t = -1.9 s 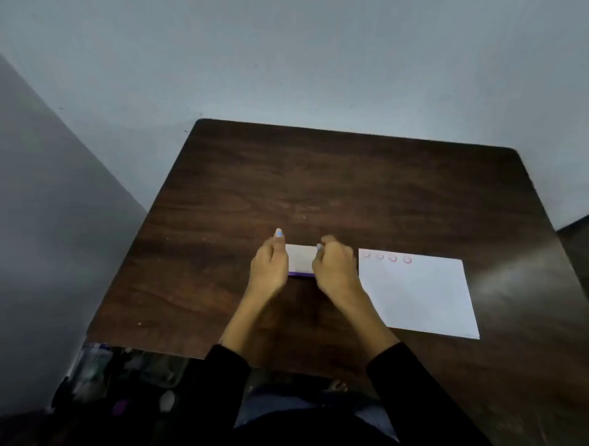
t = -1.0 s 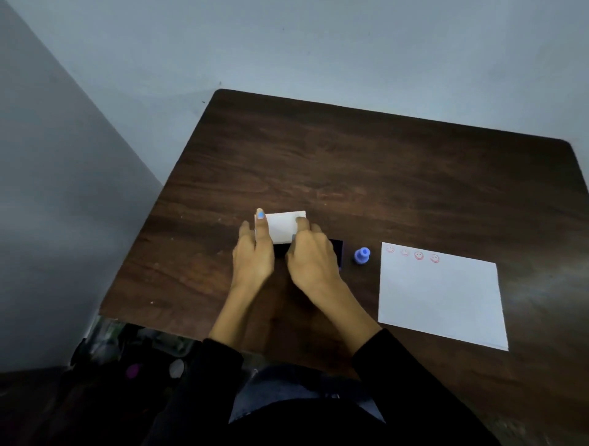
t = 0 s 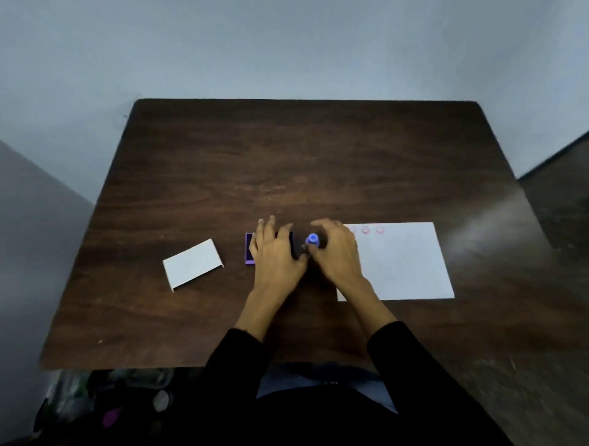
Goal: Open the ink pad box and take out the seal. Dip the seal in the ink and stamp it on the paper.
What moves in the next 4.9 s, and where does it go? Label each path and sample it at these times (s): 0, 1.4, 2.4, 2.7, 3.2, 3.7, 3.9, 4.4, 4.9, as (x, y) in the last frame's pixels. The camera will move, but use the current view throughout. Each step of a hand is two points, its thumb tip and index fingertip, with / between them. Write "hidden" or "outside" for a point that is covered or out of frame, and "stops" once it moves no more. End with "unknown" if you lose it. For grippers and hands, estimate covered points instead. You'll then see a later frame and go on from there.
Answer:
small blue stamp: (313, 240) (319, 228) (303, 214) (266, 239) (268, 242) (267, 243) stops
round blue stamp cap: (311, 244) (315, 235) (333, 269) stops
left hand: (303, 248)/(288, 219) (323, 239)/(312, 232) (280, 265)/(246, 213) (272, 265)/(253, 223) (274, 266)/(260, 227) (270, 267)/(259, 231) (270, 267)/(259, 231) (267, 267)/(257, 231) (264, 267)/(256, 232)
right hand: (307, 243)/(312, 223) (320, 227)/(316, 214) (305, 213)/(305, 206) (270, 241)/(262, 226) (273, 243)/(265, 231) (269, 247)/(263, 235) (264, 247)/(264, 238) stops

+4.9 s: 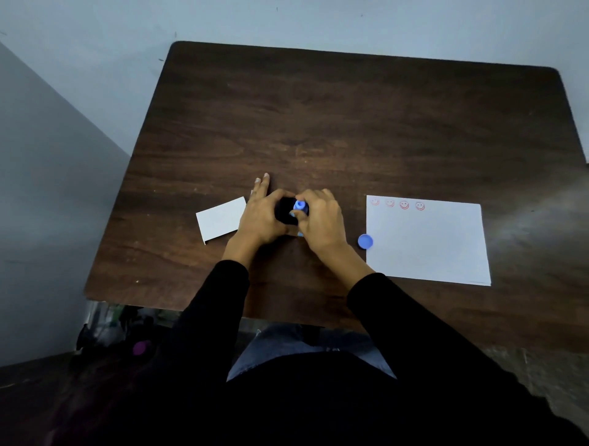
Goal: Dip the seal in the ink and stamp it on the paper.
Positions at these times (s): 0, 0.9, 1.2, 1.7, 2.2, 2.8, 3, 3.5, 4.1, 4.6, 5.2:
small blue stamp: (300, 207) (460, 202) (462, 210) (446, 202) (441, 201) (433, 203) (432, 203) (433, 203) (432, 203) (437, 202) (536, 211)
round blue stamp cap: (365, 241) (349, 243) (342, 237) hidden hidden hidden hidden hidden hidden hidden (340, 238)
left hand: (298, 230)/(292, 194) (357, 244)/(356, 234) (356, 231)/(353, 220) (370, 235)/(361, 196) (372, 236)/(360, 191) (375, 237)/(360, 188) (375, 237)/(360, 189) (374, 237)/(360, 189) (373, 238)/(359, 189) (373, 239)/(359, 191) (348, 254)/(338, 224)
right hand: (298, 211)/(301, 203) (463, 196)/(464, 197) (467, 204)/(468, 205) (450, 196)/(452, 193) (436, 199)/(450, 192) (427, 203)/(440, 197) (426, 203)/(437, 199) (426, 198)/(437, 197) (425, 197)/(435, 198) (430, 196)/(439, 196) (531, 204)/(522, 209)

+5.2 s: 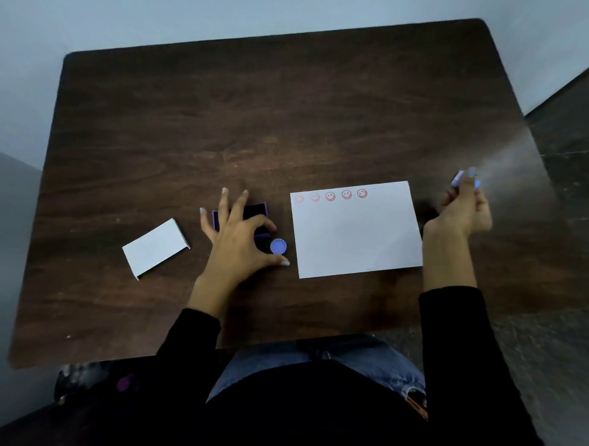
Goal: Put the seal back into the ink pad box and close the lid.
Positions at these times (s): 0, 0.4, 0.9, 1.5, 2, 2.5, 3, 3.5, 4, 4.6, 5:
small blue stamp: (466, 181) (474, 187) (395, 155) (268, 195) (273, 201) (272, 201) (270, 205) (281, 208) (290, 211) stops
round blue stamp cap: (278, 246) (278, 246) (272, 214) (259, 207) (265, 207) (263, 208) (261, 211) (276, 213) (287, 216) (292, 218) (292, 218)
left hand: (288, 262)/(273, 232) (285, 260)/(275, 234) (284, 220)/(273, 207) (268, 214)/(256, 197) (272, 215)/(261, 197) (271, 214)/(262, 200) (267, 216)/(260, 203) (244, 216)/(231, 194) (241, 214)/(233, 198) (199, 211)/(178, 197) (103, 258)/(108, 257)
right hand: (459, 175)/(454, 180) (476, 180)/(467, 185) (393, 154)/(398, 149) (266, 196)/(265, 185) (270, 201)/(270, 193) (272, 203)/(267, 190) (268, 207)/(266, 194) (278, 208)/(279, 199) (286, 216)/(284, 204) (263, 194)/(271, 170) (185, 244)/(178, 221)

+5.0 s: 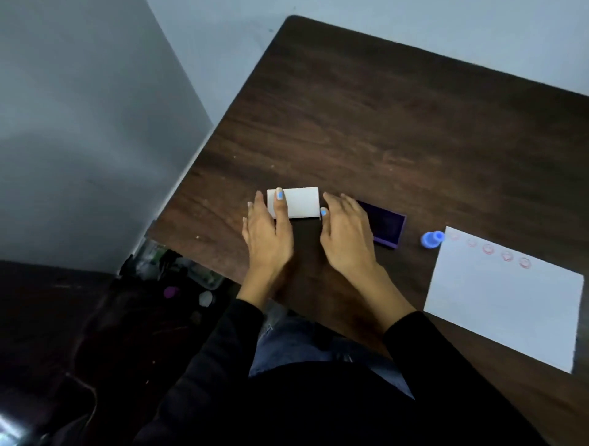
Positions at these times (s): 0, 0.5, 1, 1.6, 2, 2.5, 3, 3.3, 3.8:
white ink pad lid: (294, 203) (300, 199) (371, 220) (376, 221) stops
left hand: (276, 192)/(262, 192) (285, 196)/(270, 191) (349, 221)/(340, 204) (358, 216)/(347, 202) (357, 216)/(344, 204) (352, 225)/(345, 204) (362, 239)/(352, 204) stops
right hand: (327, 213)/(329, 191) (321, 225)/(328, 189) (385, 247)/(408, 220) (387, 246)/(408, 223) (389, 243)/(403, 227) (382, 245)/(402, 229) (382, 245)/(405, 229) (386, 243)/(407, 228) (388, 241)/(406, 228)

